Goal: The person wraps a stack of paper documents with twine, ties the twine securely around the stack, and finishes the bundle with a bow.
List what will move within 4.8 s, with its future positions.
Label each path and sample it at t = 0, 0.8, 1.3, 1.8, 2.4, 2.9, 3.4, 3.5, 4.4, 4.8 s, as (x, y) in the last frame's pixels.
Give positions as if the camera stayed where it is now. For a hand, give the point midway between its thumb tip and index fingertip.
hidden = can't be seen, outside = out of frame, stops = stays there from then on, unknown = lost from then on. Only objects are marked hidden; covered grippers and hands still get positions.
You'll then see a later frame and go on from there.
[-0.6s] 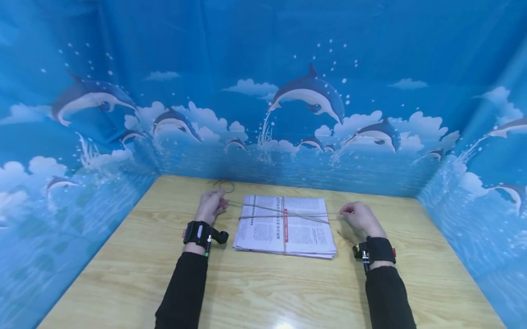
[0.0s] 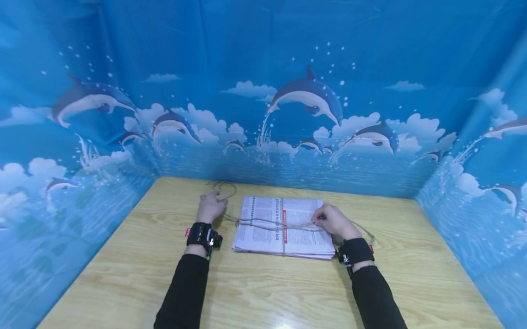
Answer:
length of brown twine: (284, 225) (285, 222) (285, 216) (285, 217) (288, 218) (289, 218) (296, 219) (298, 219) (292, 217) (292, 216)
left hand: (222, 195) (265, 222) (262, 208) (260, 209) (280, 221) (279, 217) (285, 220) (289, 219) (289, 223) (287, 224)
right hand: (313, 221) (316, 216) (318, 214) (320, 218) (320, 219) (321, 219) (320, 219) (320, 218) (320, 219) (322, 213)

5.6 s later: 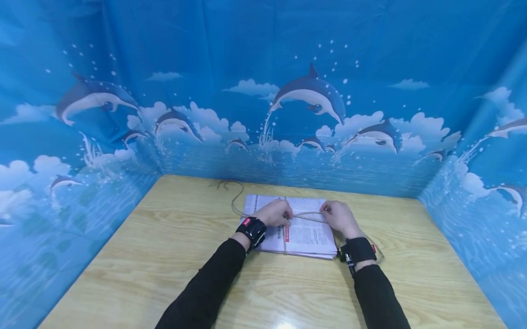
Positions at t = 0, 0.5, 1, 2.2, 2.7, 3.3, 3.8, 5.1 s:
length of brown twine: (294, 215) (293, 216) (293, 215) (298, 219) (303, 218) stops
left hand: (291, 223) (290, 222) (290, 222) (289, 222) (289, 221) (290, 221) (292, 220) (298, 214)
right hand: (321, 212) (298, 225) (291, 229) (332, 226) (341, 205) (352, 209) (349, 211) (317, 232)

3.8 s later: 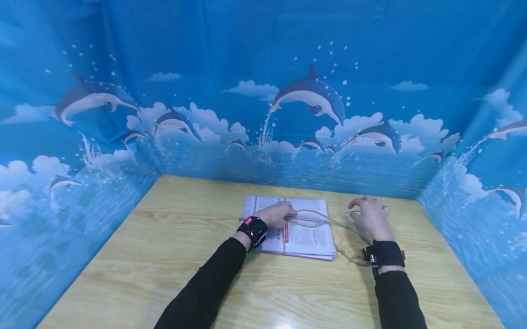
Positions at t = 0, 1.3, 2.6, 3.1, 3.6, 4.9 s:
length of brown twine: (305, 218) (306, 220) (286, 219) (286, 219) (286, 218) (290, 224)
left hand: (292, 221) (297, 215) (228, 184) (225, 198) (258, 212) (244, 226)
right hand: (348, 212) (317, 233) (316, 224) (310, 224) (308, 226) (324, 222)

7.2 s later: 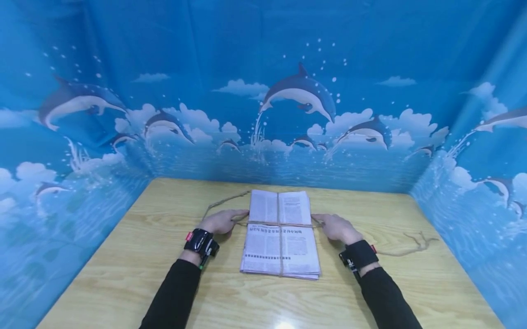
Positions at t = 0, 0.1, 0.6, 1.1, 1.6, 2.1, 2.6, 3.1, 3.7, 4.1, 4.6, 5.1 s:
left hand: (242, 217) (242, 216) (249, 221) (248, 216) (246, 213) (244, 216) (238, 215) (234, 211) (227, 222) (232, 214) (240, 199) (264, 190)
right hand: (315, 220) (314, 220) (310, 226) (311, 226) (310, 226) (310, 220) (314, 212) (317, 216) (327, 206) (326, 189) (323, 191) (293, 201)

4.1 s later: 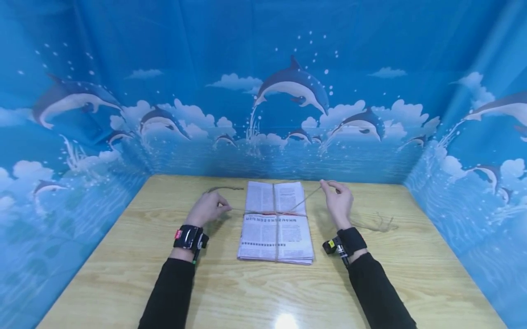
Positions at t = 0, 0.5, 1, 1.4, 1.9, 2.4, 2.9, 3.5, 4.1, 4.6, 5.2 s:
length of brown twine: (277, 213) (277, 213) (277, 212) (277, 206) (277, 205) (277, 205) (277, 203) (276, 203) (275, 199) (276, 202) (277, 211)
left hand: (229, 209) (237, 193) (260, 184) (274, 192) (278, 192) (277, 200) (275, 198) (274, 191) (248, 190) (222, 199) (212, 208)
right hand: (321, 181) (318, 184) (288, 194) (279, 194) (278, 194) (285, 187) (285, 187) (290, 185) (300, 184) (318, 182) (337, 189)

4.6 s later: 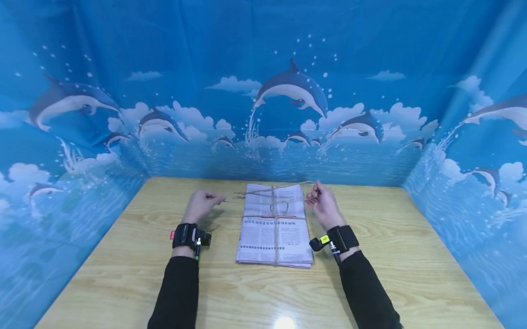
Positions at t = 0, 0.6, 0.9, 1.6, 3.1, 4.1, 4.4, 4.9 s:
length of brown twine: (275, 205) (276, 214) stops
left hand: (221, 201) (210, 210) (219, 206) (249, 206) (249, 215) (240, 219) (237, 219) (254, 216)
right hand: (317, 184) (336, 191) (327, 194) (296, 209) (299, 211) (306, 215) stops

